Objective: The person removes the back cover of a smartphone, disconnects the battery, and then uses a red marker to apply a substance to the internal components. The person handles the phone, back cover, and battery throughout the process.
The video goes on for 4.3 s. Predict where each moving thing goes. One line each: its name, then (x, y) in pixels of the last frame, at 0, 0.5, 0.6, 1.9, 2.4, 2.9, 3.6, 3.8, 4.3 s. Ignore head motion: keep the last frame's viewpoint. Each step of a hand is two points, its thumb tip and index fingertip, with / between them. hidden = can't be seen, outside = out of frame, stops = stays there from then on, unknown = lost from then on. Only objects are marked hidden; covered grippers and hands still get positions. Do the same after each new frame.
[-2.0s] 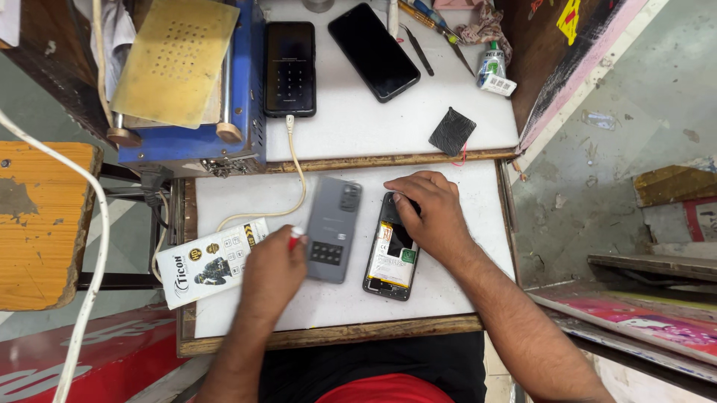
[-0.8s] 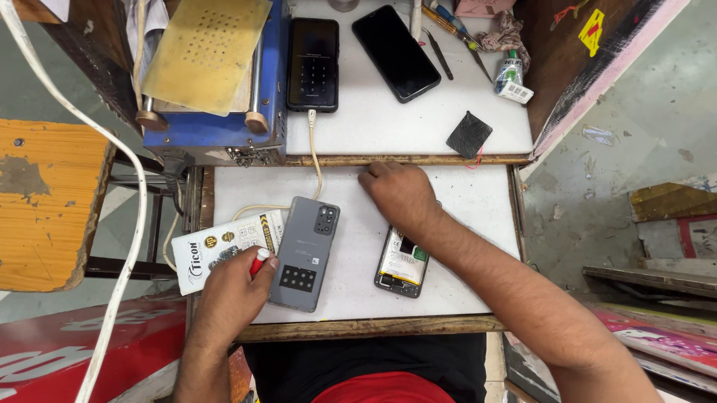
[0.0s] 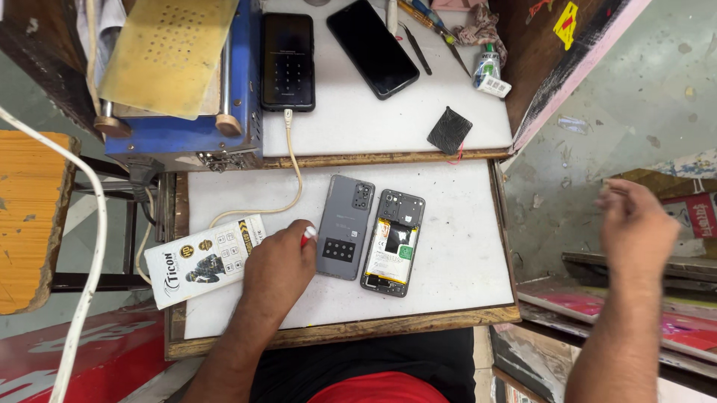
red screwdriver with white cap: (307, 236) (337, 302) (349, 309) (393, 192) hidden hidden hidden hidden hidden
left hand: (314, 240)/(307, 233) (351, 304)/(343, 279) (362, 311)/(353, 278) (402, 199)/(400, 169) (408, 205)/(421, 179) (410, 208)/(425, 184) (418, 198)/(416, 170) (416, 201)/(416, 177) (409, 201)/(418, 181)
right hand: (609, 196)/(610, 195) (635, 201)/(628, 200) (618, 198)/(604, 200) (407, 251)/(413, 234) (411, 246)/(412, 237) (413, 247)/(413, 236) (417, 242)/(417, 225) (416, 242)/(415, 225) (417, 220)/(417, 210)

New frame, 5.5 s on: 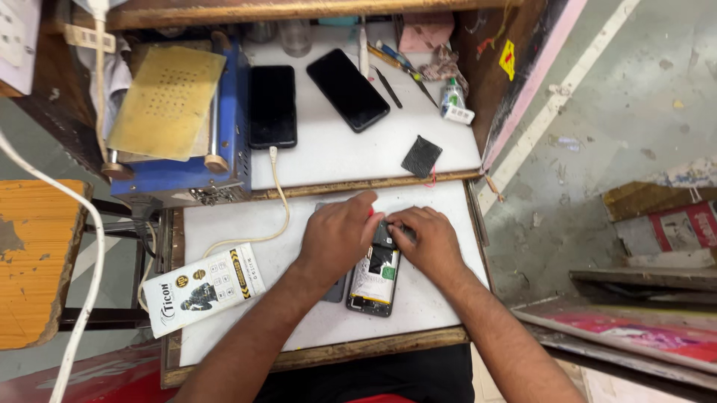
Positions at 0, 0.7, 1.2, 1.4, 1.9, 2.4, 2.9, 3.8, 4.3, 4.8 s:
red screwdriver with white cap: (371, 210) (285, 227) (285, 228) (268, 228) (299, 228) (324, 220) (361, 201) hidden hidden hidden
left hand: (380, 216)/(371, 194) (301, 229)/(276, 208) (298, 231)/(276, 209) (284, 234)/(270, 205) (307, 235)/(299, 213) (338, 225)/(322, 194) (371, 205)/(364, 180) (380, 207)/(382, 183) (384, 201)/(392, 175) (382, 208)/(384, 182)
right hand: (392, 229)/(391, 218) (392, 232)/(388, 227) (383, 227)/(387, 220) (381, 227)/(383, 218) (333, 247)/(334, 240) (392, 220)/(387, 211) stops

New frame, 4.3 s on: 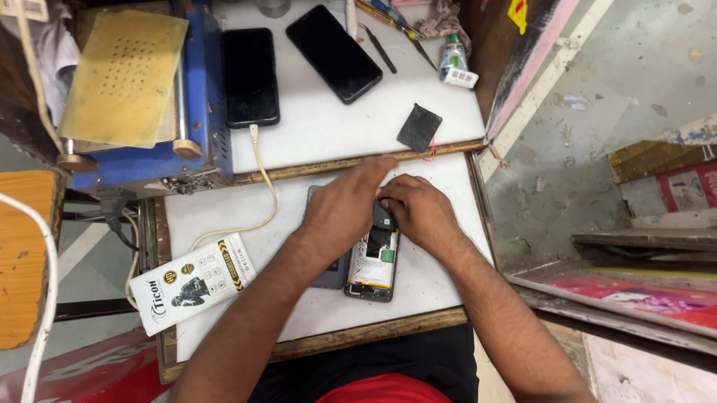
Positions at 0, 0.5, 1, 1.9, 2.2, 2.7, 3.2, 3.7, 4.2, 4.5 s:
grey phone back cover: (332, 266) (332, 266) (332, 266) (332, 266) (332, 266) (332, 266) (316, 242) (317, 231) (320, 217) (320, 217)
red screwdriver with white cap: hidden hidden hidden (318, 197) (259, 244) (256, 261) (304, 238) (302, 220) (268, 230) (327, 208)
left hand: (379, 185)/(386, 156) (377, 192)/(378, 163) (373, 194)/(372, 161) (337, 201)/(314, 172) (282, 241)/(248, 221) (276, 258)/(250, 233) (305, 247)/(300, 229) (305, 229)/(300, 207) (279, 234)/(278, 215) (344, 212)/(328, 177)
right hand: (386, 205)/(382, 193) (385, 206)/(382, 196) (385, 207)/(382, 197) (376, 205)/(371, 196) (379, 200)/(376, 196) (375, 198)/(368, 187) (369, 193)/(366, 183) (369, 193)/(368, 179) (344, 217)/(336, 208) (396, 202)/(391, 189)

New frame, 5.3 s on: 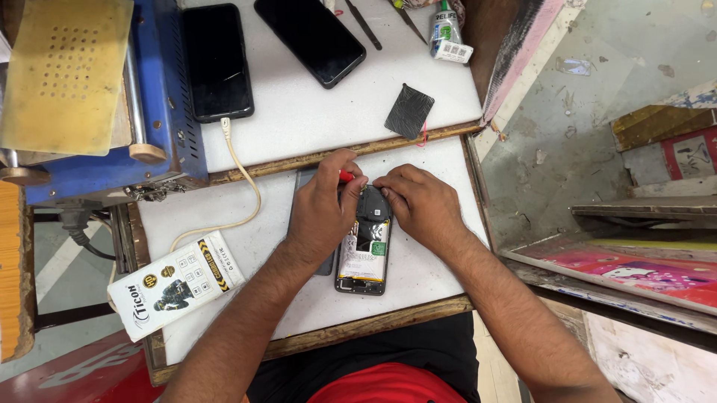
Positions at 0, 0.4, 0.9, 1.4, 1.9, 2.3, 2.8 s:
left hand: (363, 181)/(352, 155) (373, 189)/(372, 166) (363, 188)/(369, 164) (371, 183)/(380, 155) (361, 197)/(385, 157) (365, 186)/(377, 157) (373, 183)/(383, 151)

